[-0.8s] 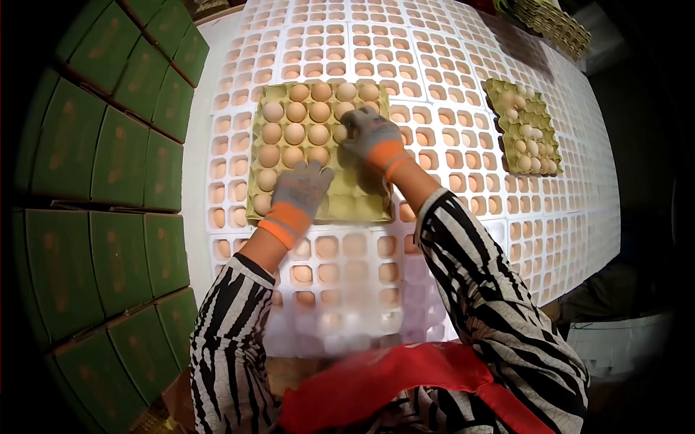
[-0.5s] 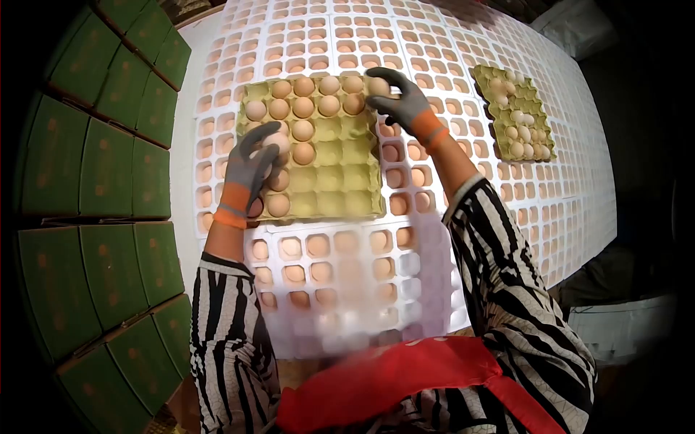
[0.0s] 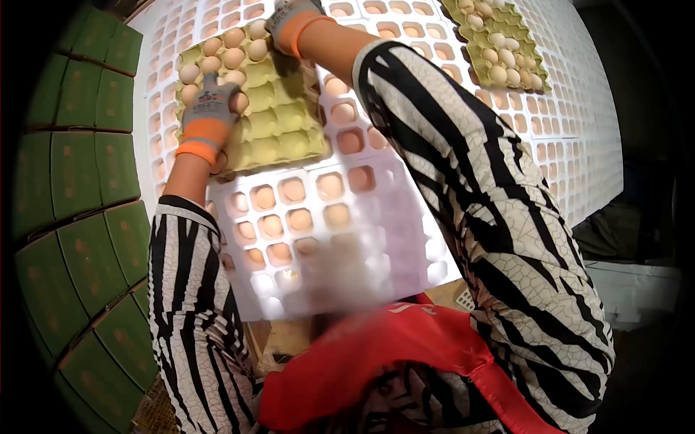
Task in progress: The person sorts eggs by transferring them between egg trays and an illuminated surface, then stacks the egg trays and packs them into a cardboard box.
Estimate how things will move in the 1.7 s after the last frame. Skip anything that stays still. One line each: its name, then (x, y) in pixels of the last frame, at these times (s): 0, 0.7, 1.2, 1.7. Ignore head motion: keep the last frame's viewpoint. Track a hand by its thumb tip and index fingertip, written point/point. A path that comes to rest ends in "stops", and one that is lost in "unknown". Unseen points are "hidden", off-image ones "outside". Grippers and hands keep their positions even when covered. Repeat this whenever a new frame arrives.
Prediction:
brown egg: (345, 90) (429, 168) stops
brown egg: (238, 102) (367, 167) hidden hidden
left hand: (235, 112)/(233, 91) (394, 186)/(386, 162) (383, 217)/(379, 193) (391, 200)/(393, 176)
right hand: (280, 49)/(281, 29) (444, 176)/(451, 152) (482, 154)/(483, 138) (478, 152)/(479, 132)

